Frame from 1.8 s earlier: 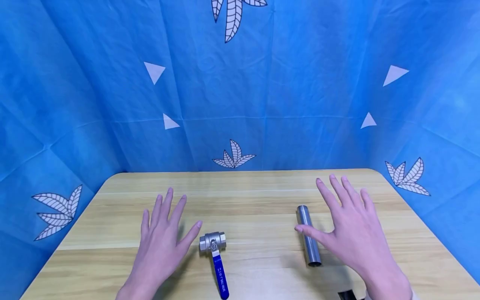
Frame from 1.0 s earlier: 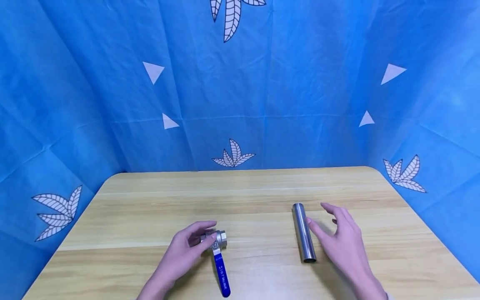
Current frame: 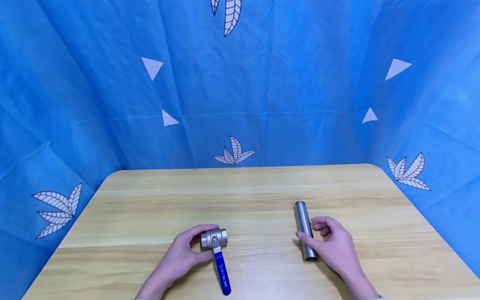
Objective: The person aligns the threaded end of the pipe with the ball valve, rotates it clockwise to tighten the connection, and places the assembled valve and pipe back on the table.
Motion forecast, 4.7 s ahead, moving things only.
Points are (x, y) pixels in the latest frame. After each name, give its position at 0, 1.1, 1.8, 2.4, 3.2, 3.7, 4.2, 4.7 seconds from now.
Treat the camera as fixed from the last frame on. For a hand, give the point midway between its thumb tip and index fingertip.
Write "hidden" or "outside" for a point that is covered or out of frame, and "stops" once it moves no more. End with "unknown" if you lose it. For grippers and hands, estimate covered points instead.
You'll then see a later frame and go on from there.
steel ball valve with blue handle: (215, 241) (216, 241) (216, 241) (216, 241) (216, 242) (214, 235) (212, 225) (216, 219)
threaded steel pipe: (305, 230) (296, 231) (299, 230) (299, 229) (298, 230) (302, 223) (303, 214) (297, 217)
left hand: (213, 242) (213, 241) (213, 241) (213, 241) (215, 243) (213, 233) (208, 225) (212, 216)
right hand: (303, 227) (296, 232) (304, 244) (306, 242) (304, 240) (311, 227) (317, 217) (314, 213)

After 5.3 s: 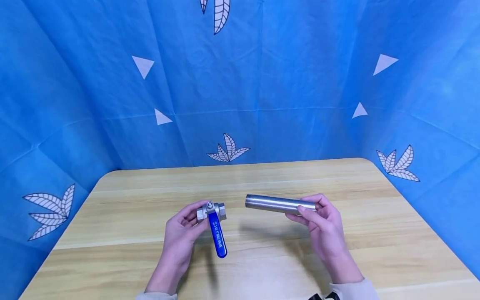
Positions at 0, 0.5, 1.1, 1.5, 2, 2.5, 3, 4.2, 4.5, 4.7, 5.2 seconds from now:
threaded steel pipe: (281, 205) (277, 206) (269, 210) (267, 211) (263, 215) stops
left hand: (207, 212) (207, 211) (215, 215) (215, 213) (214, 213) (216, 216) stops
right hand: (299, 206) (297, 208) (287, 211) (285, 211) (279, 214) (278, 210) (277, 215) (274, 215) stops

